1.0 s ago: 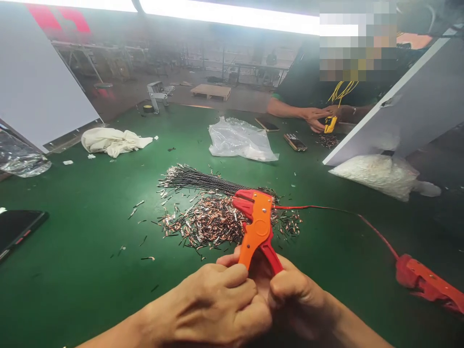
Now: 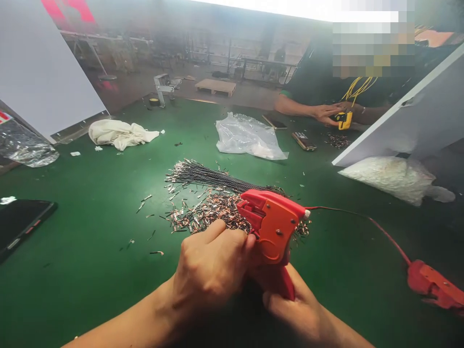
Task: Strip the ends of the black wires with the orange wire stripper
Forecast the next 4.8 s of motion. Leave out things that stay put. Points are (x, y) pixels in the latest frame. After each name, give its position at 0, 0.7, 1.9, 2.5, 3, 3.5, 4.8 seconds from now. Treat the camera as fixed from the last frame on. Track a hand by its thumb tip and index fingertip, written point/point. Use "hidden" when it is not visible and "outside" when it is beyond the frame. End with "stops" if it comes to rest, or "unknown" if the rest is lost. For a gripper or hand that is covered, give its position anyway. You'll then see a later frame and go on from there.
orange wire stripper: (273, 242) (263, 241) (301, 212) (289, 214) (287, 217) (316, 212) (344, 210)
left hand: (247, 239)/(247, 255) (244, 240)/(242, 257) (241, 235)/(237, 243) (262, 271)/(238, 277) (263, 280)/(238, 278) (226, 220)/(224, 217) (257, 187)/(256, 180)
right hand: (258, 298)/(247, 285) (257, 274)/(254, 286) (293, 234)/(280, 230) (286, 240)/(272, 231) (290, 252)/(269, 244) (294, 230)/(289, 219) (317, 225)/(314, 215)

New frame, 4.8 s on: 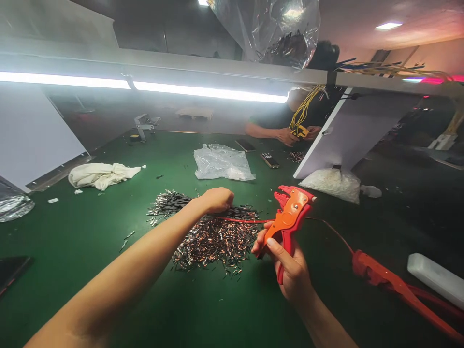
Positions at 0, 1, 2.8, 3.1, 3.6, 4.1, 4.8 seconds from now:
orange wire stripper: (286, 222) (283, 224) (267, 234) (260, 237) (268, 232) (272, 227) (261, 245)
single black wire: (215, 208) (210, 174) hidden (283, 311) (290, 299) (236, 267) (160, 222)
left hand: (233, 209)/(232, 202) (216, 131)/(218, 126) outside/(264, 326) (219, 244)/(236, 238) (204, 246)/(209, 264) (177, 238)/(171, 239) (187, 244)/(175, 243)
right hand: (270, 238)/(270, 229) (267, 241)/(266, 232) (272, 281)/(255, 261) (276, 283)/(253, 270) (283, 274)/(262, 261) (276, 265)/(259, 249) (267, 294)/(243, 277)

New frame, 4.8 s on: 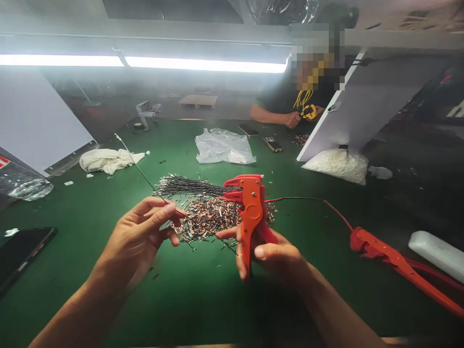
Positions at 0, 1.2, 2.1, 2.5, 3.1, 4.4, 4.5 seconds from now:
orange wire stripper: (252, 215) (255, 216) (240, 218) (232, 227) (234, 230) (247, 219) (247, 220)
single black wire: (156, 191) hidden (145, 223) (146, 235) (147, 245) (173, 250) (172, 251)
left hand: (181, 210)/(171, 211) (218, 237)/(221, 221) (195, 217)/(202, 209) (195, 226)/(206, 216) (199, 229)/(210, 220) (230, 271)/(225, 232) (225, 261)/(226, 229)
right hand: (255, 255)/(234, 242) (257, 245)/(233, 237) (243, 258)/(225, 234) (243, 270)/(218, 254) (244, 263)/(228, 258) (241, 271)/(221, 243) (239, 271)/(218, 249)

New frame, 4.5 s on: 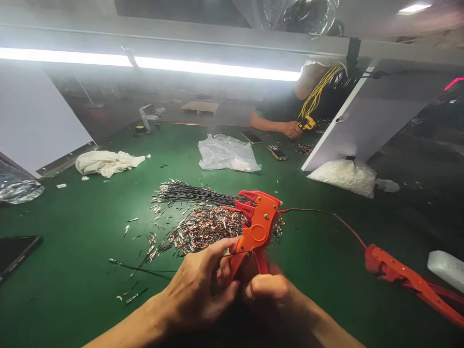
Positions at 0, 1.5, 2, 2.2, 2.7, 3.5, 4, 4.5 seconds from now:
orange wire stripper: (258, 235) (243, 253) (247, 255) (244, 251) (243, 241) (244, 252) (242, 256) (244, 259)
single black wire: (173, 270) (158, 270) (158, 271) (157, 270) (154, 272) (126, 253) (131, 234) (137, 233)
left hand: (232, 282)/(234, 245) (219, 254)/(230, 254) (220, 258)/(228, 265) (219, 257)/(225, 263) (216, 246)/(223, 245) (189, 228)/(195, 229) (189, 230)/(194, 230) (191, 233)/(197, 236)
right hand: (251, 298)/(227, 270) (256, 290)/(230, 295) (251, 267)/(242, 301) (248, 257)/(237, 295) (248, 237)/(238, 266) (246, 287)/(230, 287) (247, 296)/(229, 295) (245, 297)/(229, 300)

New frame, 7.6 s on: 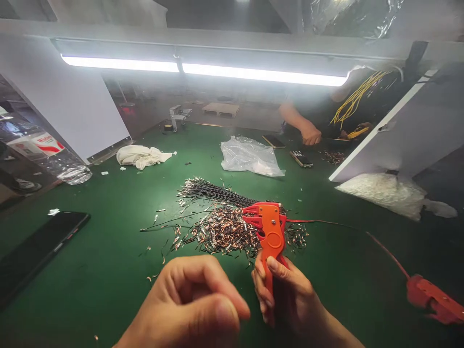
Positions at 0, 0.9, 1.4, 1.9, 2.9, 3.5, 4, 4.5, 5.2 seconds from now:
orange wire stripper: (273, 242) (272, 243) (272, 244) (278, 241) (294, 232) (286, 241) (272, 260) (272, 263) (269, 268)
single black wire: (178, 218) (178, 218) (178, 218) (178, 218) (189, 223) (177, 228) (158, 234) (163, 240) (164, 243)
right hand: (268, 256)/(263, 276) (269, 256)/(261, 275) (268, 258)/(260, 275) (276, 258)/(261, 268) (289, 242)/(276, 251) (286, 270)/(269, 273) (276, 298)/(256, 295) (276, 312)/(256, 302) (272, 318)/(255, 304)

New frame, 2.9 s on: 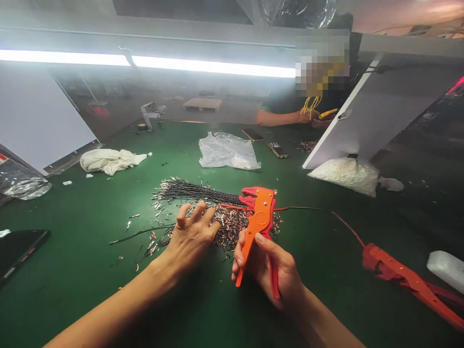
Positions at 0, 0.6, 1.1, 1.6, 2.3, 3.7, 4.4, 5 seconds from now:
orange wire stripper: (260, 223) (252, 233) (242, 252) (242, 256) (237, 261) (242, 258) (240, 252) (256, 228)
single black wire: (158, 228) (136, 236) (110, 246) (115, 251) (116, 255) (115, 252) (117, 249) (151, 238)
left hand: (203, 225)/(215, 229) (184, 220)/(193, 221) (178, 229)/(182, 226) (183, 233)/(190, 231) (183, 241)/(188, 250) (181, 240)/(187, 252) (181, 234)/(187, 238) (207, 262)/(217, 258)
right hand: (256, 233)/(244, 244) (251, 260)/(237, 266) (244, 288)/(227, 288) (242, 302)/(227, 295) (236, 308)/(225, 297) (237, 296)/(234, 292) (242, 281)/(223, 288) (236, 253)/(237, 244)

